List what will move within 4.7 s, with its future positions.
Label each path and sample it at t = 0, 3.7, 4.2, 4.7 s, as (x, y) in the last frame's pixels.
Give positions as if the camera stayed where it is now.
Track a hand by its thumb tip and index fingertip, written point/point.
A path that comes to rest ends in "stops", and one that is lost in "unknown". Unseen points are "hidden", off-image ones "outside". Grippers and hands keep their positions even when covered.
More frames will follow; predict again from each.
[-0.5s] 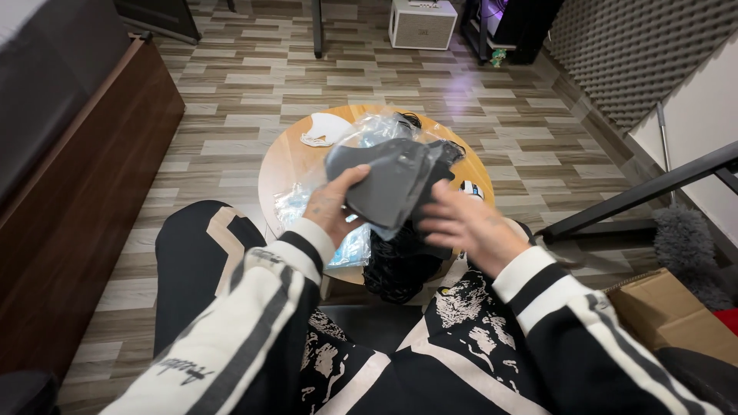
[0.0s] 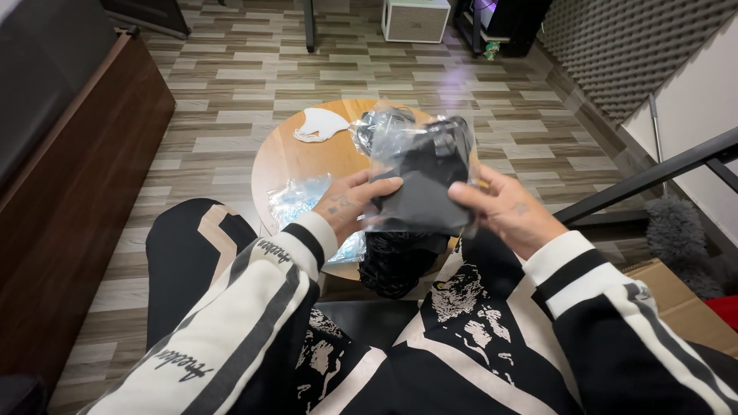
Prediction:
clear plastic bag of black masks: (422, 179) (608, 339) stops
left hand: (406, 178)/(396, 174) (309, 202)/(312, 203) stops

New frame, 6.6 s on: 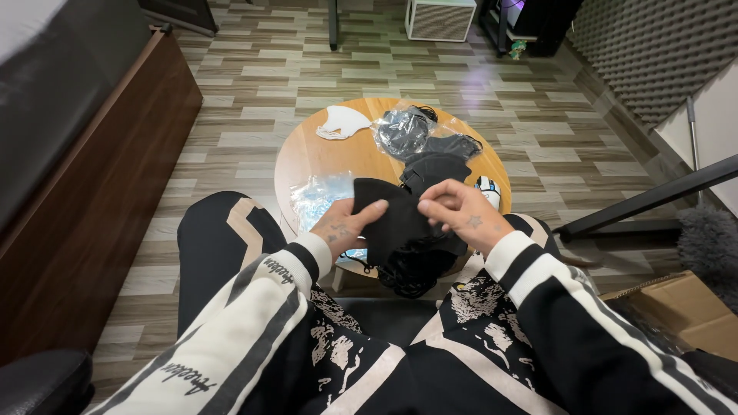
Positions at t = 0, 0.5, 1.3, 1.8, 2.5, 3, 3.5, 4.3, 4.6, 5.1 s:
stack of black face masks: (390, 217) (363, 226) (365, 223) (366, 221) (384, 228) (386, 224) (372, 222) stops
black face mask: hidden (443, 192) (446, 196) (386, 232) hidden hidden hidden hidden hidden hidden
black face mask: hidden hidden hidden hidden hidden hidden (442, 193) (442, 193) (446, 196) (459, 194)
left hand: (394, 198)/(387, 205) (359, 212)/(348, 219) (359, 204)/(348, 212) (367, 196)/(368, 211) (359, 185)/(371, 181) (370, 187)/(378, 196) (364, 203)/(358, 215) (365, 206)/(357, 216) (366, 208)/(357, 217) (363, 202)/(356, 213)
right hand: (421, 207)/(425, 199) (447, 215)/(466, 192) (479, 175)/(477, 172) (404, 214)/(402, 208) (404, 206)/(399, 206) (402, 195)/(394, 202) (449, 216)/(464, 191) (454, 212)/(473, 190) (465, 198)/(471, 195) (498, 177)/(497, 173)

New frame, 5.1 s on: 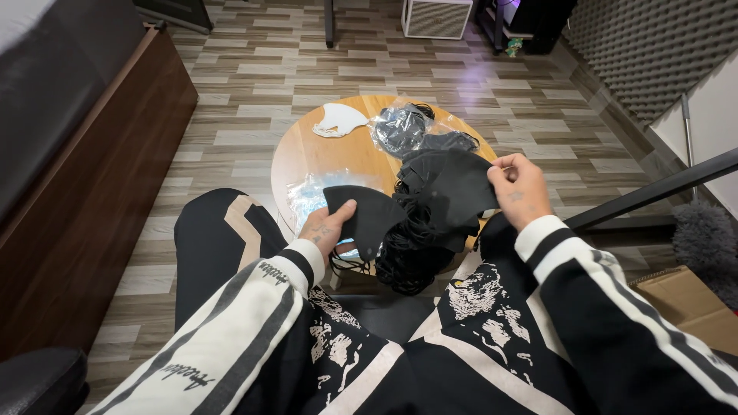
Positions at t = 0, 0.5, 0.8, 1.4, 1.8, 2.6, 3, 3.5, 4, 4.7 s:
stack of black face masks: (367, 217) (371, 216) (386, 219) (398, 218) (398, 222) (382, 224) (382, 224) (372, 214) (378, 218) (394, 219)
black face mask: (455, 190) (390, 216) hidden hidden hidden hidden hidden hidden hidden hidden
black face mask: hidden hidden hidden hidden hidden (439, 186) (439, 186) (451, 196) (397, 218) hidden
left hand: (359, 199)/(353, 210) (380, 194)/(381, 210) (381, 179)/(393, 207) (363, 175)/(376, 172) (391, 198)/(392, 207) (372, 207)/(368, 215) (371, 208)/(367, 215) (360, 200)/(358, 209) (386, 199)/(386, 211) (359, 178)/(371, 174)
right hand: (494, 172)/(494, 168) (408, 198)/(409, 195) (408, 194)/(410, 191) (416, 193)/(403, 201) (408, 189)/(401, 198) (443, 203)/(465, 177) (442, 204)/(469, 178) (465, 179)/(466, 174) (403, 203)/(412, 195) (411, 196)/(399, 207)

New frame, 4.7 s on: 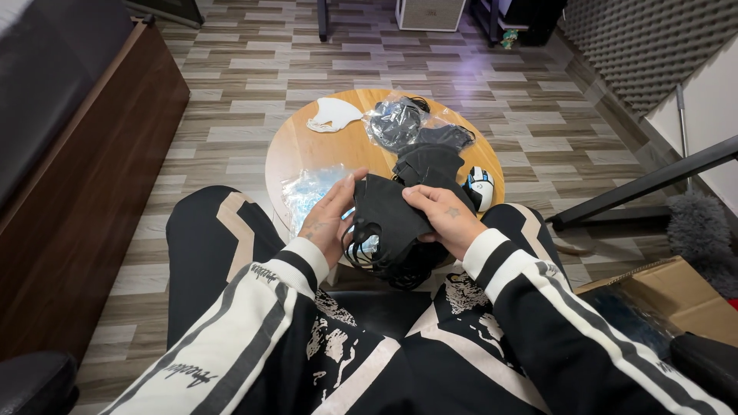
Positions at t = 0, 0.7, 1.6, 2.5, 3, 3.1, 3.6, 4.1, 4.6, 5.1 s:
stack of black face masks: (389, 216) (386, 223) (367, 221) (367, 214) (362, 212) (372, 215) (382, 220) (383, 217) (381, 218) (372, 214)
black face mask: hidden hidden (432, 184) (440, 184) (390, 220) (383, 217) hidden hidden hidden hidden
left hand: (351, 175)/(365, 171) (384, 204)/(385, 217) (360, 205)/(352, 215) (360, 199)/(354, 211) (374, 199)/(371, 215) (380, 201)/(379, 216) (373, 184)/(370, 208) (339, 173)/(360, 169) (376, 199)/(380, 212) (362, 198)/(359, 211)
right hand: (405, 192)/(394, 204) (392, 188)/(388, 197) (442, 199)/(456, 176) (464, 162)/(464, 159) (398, 190)/(397, 188) (388, 188)/(395, 189) (390, 187)/(397, 185) (395, 186)/(388, 200) (389, 178)/(385, 192) (450, 190)/(460, 175)

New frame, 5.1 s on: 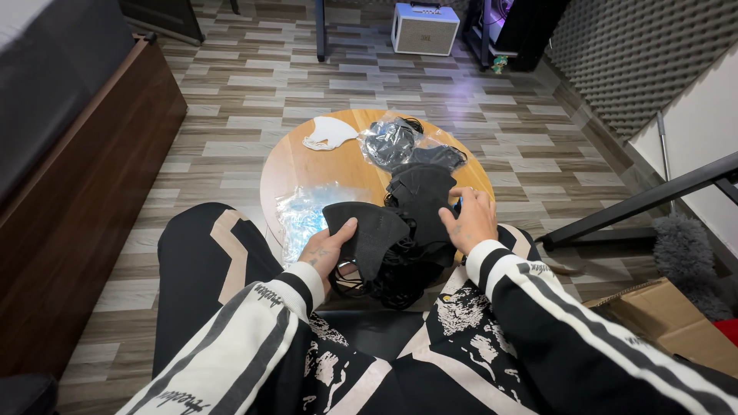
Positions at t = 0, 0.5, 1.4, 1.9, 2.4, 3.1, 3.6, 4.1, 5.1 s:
stack of black face masks: (368, 233) (367, 235) (352, 222) (368, 236) (374, 236) (375, 234) (366, 231) (364, 232) (356, 227)
black face mask: (424, 199) (424, 199) (403, 235) (380, 237) hidden hidden hidden hidden hidden
black face mask: hidden hidden hidden hidden hidden hidden (426, 201) (432, 216) (415, 228)
left hand: (358, 217)/(355, 230) (360, 219)/(356, 232) (355, 211)/(351, 223) (372, 213)/(372, 226) (371, 211)/(373, 222) (378, 212)/(377, 226) (358, 217)/(350, 227) (358, 218)/(351, 227) (356, 212)/(353, 225)
right hand: (444, 210)/(454, 195) (436, 221)/(451, 201) (424, 208)/(419, 205) (384, 213)/(389, 211) (388, 205)/(387, 208) (384, 200)/(377, 207) (438, 227)/(452, 206) (446, 219)/(459, 204) (432, 199)/(430, 192)

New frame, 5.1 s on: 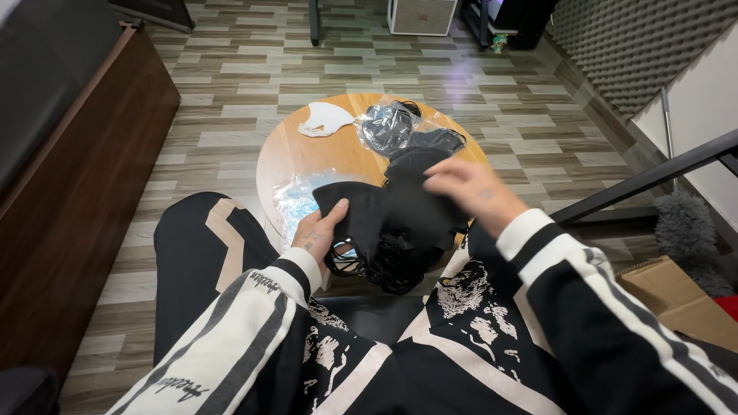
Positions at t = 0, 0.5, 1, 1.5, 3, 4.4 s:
stack of black face masks: (353, 213) (362, 221) (375, 220) (374, 223) (360, 220) (363, 223)
black face mask: (413, 213) (379, 220) hidden hidden hidden hidden
black face mask: hidden hidden hidden hidden (428, 192) (375, 222)
left hand: (352, 198)/(350, 211) (367, 197)/(368, 211) (366, 186)/(360, 206) (333, 180)/(350, 179) (351, 203)/(346, 218) (367, 201)/(367, 219)
right hand: (429, 183)/(428, 176) (386, 200)/(390, 195) (389, 191)/(386, 200) (387, 199)/(375, 208) (429, 206)/(448, 181) (378, 197)/(384, 193)

